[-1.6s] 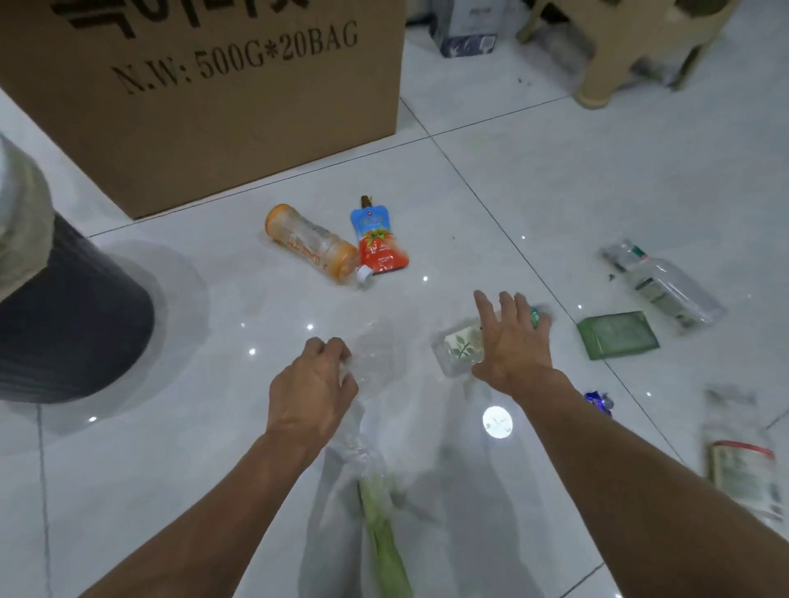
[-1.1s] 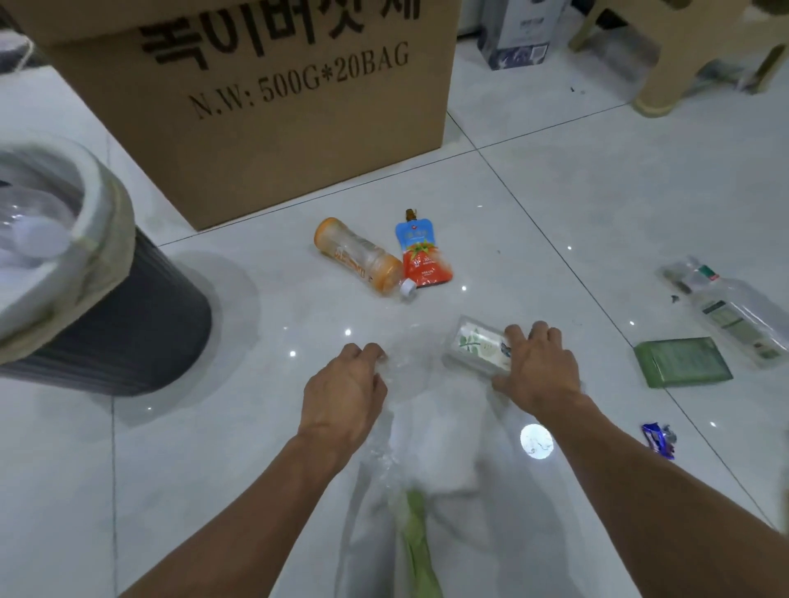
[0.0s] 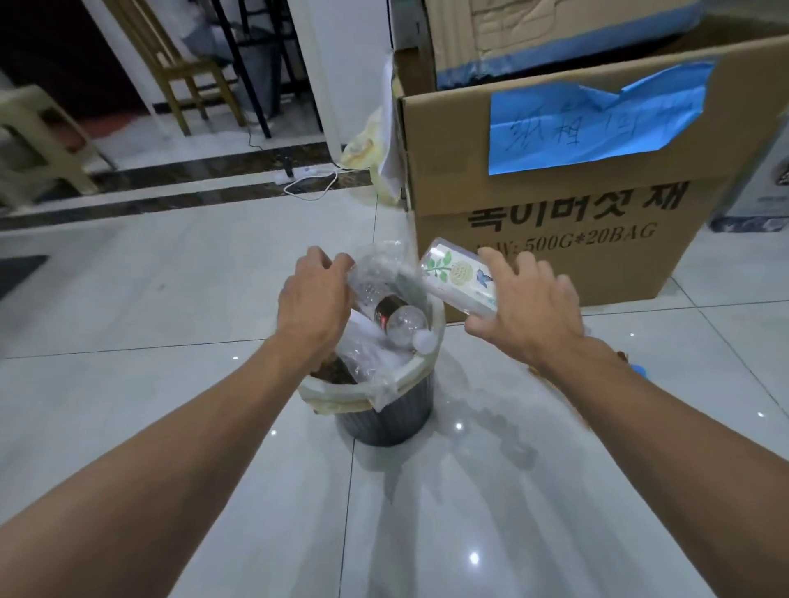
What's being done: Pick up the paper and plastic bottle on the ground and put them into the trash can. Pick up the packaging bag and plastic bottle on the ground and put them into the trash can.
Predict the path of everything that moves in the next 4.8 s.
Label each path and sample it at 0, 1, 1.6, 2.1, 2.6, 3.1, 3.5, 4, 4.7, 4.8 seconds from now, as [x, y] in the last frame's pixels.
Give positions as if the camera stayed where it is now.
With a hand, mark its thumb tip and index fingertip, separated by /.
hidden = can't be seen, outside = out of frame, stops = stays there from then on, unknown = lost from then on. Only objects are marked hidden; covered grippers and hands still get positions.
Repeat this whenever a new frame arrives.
clear plastic bag: [376, 351] [349, 335] [353, 320] stops
water bottle with leaf label: [471, 284] [355, 277] [371, 307] stops
long light green wrapper: outside outside outside outside outside outside outside outside [480, 364] [407, 334]
small blue candy wrapper: outside outside outside outside outside outside outside outside [640, 429] [552, 378]
left hand: [338, 280]/[341, 258] [290, 280]/[289, 282] [324, 278]/[324, 268] [584, 369]/[586, 356] outside outside outside outside/[704, 578] [467, 380]/[462, 349] [393, 345]/[392, 320]
right hand: [466, 313]/[484, 248] [356, 290]/[373, 254] [363, 281]/[386, 265] [666, 451]/[688, 434] outside outside outside outside [644, 431]/[614, 407] [554, 378]/[535, 357]

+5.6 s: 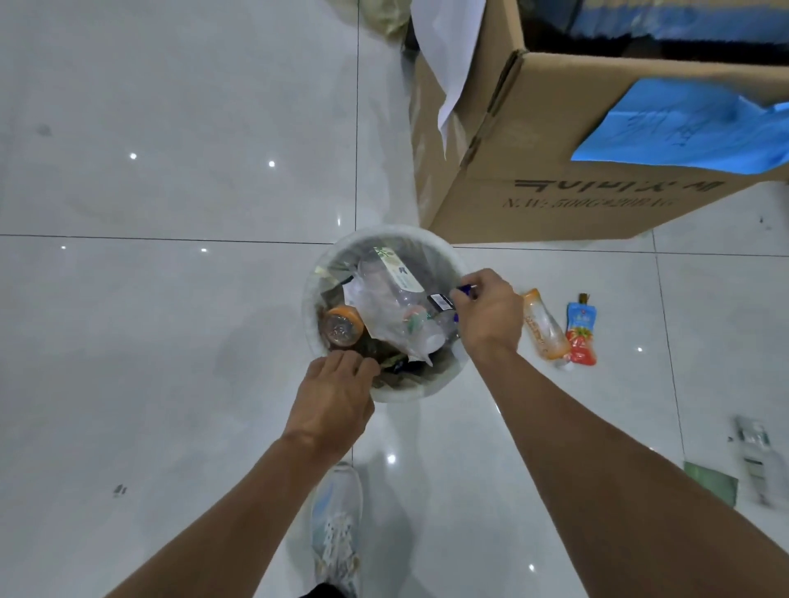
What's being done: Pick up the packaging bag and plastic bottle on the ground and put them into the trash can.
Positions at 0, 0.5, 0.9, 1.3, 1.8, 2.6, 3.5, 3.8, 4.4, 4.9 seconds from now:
orange drink bottle: [545, 328] [545, 328] [545, 328] [545, 328] [545, 328] [531, 332] [574, 329] [618, 323] [389, 280] [363, 300]
blue and red ketchup pouch: [581, 332] [581, 332] [581, 332] [581, 332] [581, 332] [576, 327] [621, 355] [669, 352] [540, 300] [451, 278]
left hand: [361, 391]/[371, 372] [397, 325]/[398, 303] [532, 415]/[533, 392] [648, 433]/[629, 409] [572, 384]/[555, 369] [550, 335]/[516, 310] [591, 350]/[560, 314] [636, 354]/[603, 305] [417, 304]/[364, 271] [395, 313]/[335, 303]
right hand: [457, 288]/[462, 283] [473, 310]/[480, 296] [628, 426]/[632, 400] outside [670, 424]/[674, 414] [563, 339]/[596, 332] [624, 358]/[640, 363] [681, 359]/[699, 364] [555, 304]/[576, 305] [467, 283]/[480, 276]

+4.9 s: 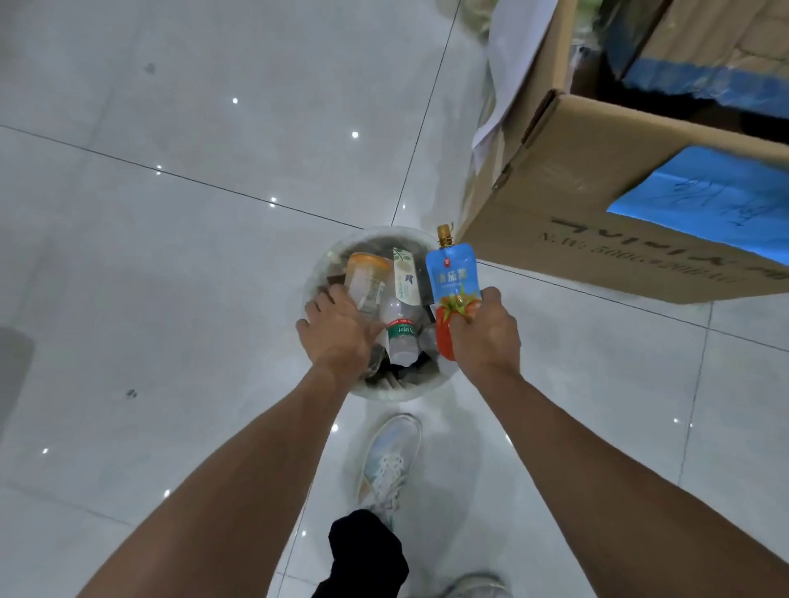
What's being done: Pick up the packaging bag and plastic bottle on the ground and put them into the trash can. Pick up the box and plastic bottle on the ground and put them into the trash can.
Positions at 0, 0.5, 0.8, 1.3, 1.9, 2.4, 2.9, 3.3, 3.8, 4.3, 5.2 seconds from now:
orange drink bottle: [364, 293] [367, 291] [373, 282] [348, 297] stops
blue and red ketchup pouch: [454, 296] [413, 302] [417, 299] [424, 305] stops
small green box: [689, 589] [689, 589] [689, 589] [689, 589] [689, 589] [689, 589] [689, 589] [689, 589] [689, 589] outside outside
left hand: [386, 314]/[334, 289] [377, 298]/[349, 264] [388, 299]/[379, 263] [513, 315]/[508, 273] outside outside outside outside outside/[709, 577] outside/[698, 586] [733, 585]/outside
right hand: [458, 306]/[474, 303] [423, 305]/[441, 294] [425, 305]/[447, 284] [555, 327]/[576, 297] outside outside outside outside outside outside outside

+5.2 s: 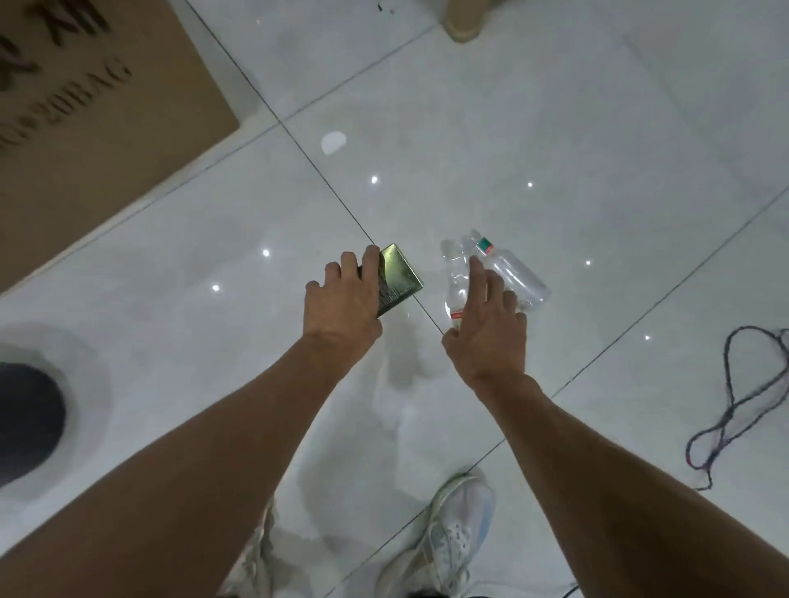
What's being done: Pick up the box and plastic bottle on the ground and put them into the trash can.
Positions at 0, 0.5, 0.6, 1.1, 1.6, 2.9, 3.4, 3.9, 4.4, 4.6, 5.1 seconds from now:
small green box: [392, 280] [67, 264] outside outside outside outside outside stops
clear bottle with red-edged white label: [459, 296] outside outside outside outside outside outside outside stops
left hand: [368, 315]/[366, 247] [53, 327]/outside outside outside outside outside outside outside outside [193, 244]/[181, 222] [397, 301]/[393, 294]
right hand: [460, 323]/[479, 255] [164, 287]/[128, 168] [63, 305]/[6, 175] outside outside outside outside outside [222, 221]/[234, 214] [425, 242]/[429, 227] [549, 317]/[554, 298]

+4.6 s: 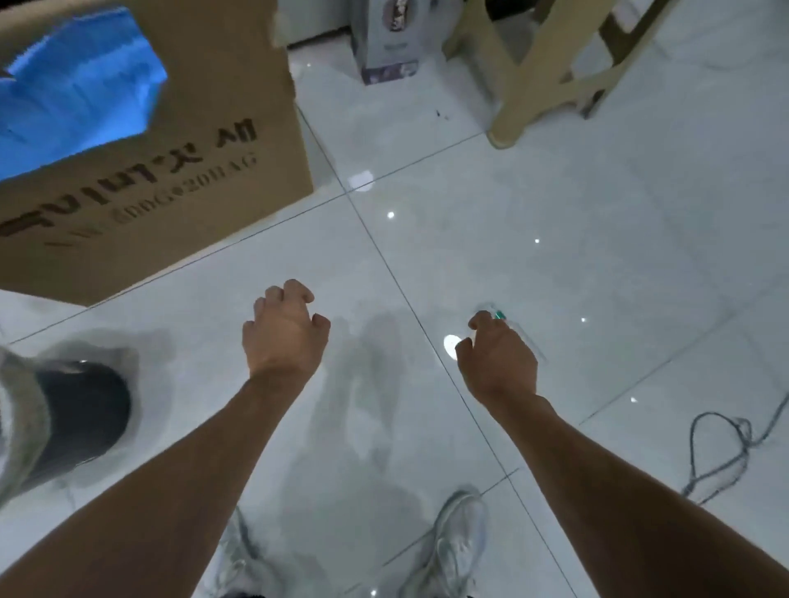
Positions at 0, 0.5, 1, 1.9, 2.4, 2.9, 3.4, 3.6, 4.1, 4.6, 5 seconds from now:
clear bottle with green neck seal: [513, 329] [513, 329] [507, 339] [474, 261] [365, 183] [273, 165] [31, 285] outside outside outside outside
left hand: [313, 315]/[305, 298] [431, 360]/[428, 353] [422, 378]/[415, 366] [383, 294]/[362, 269] [307, 220]/[279, 211] [296, 197]/[255, 196] [47, 311]/outside outside outside outside outside
right hand: [472, 335]/[474, 322] [549, 388]/[554, 373] [510, 372]/[537, 340] [472, 317]/[503, 276] [361, 259]/[407, 196] [253, 254]/[297, 186] [158, 285]/[173, 225] [26, 322]/[35, 264] outside outside outside

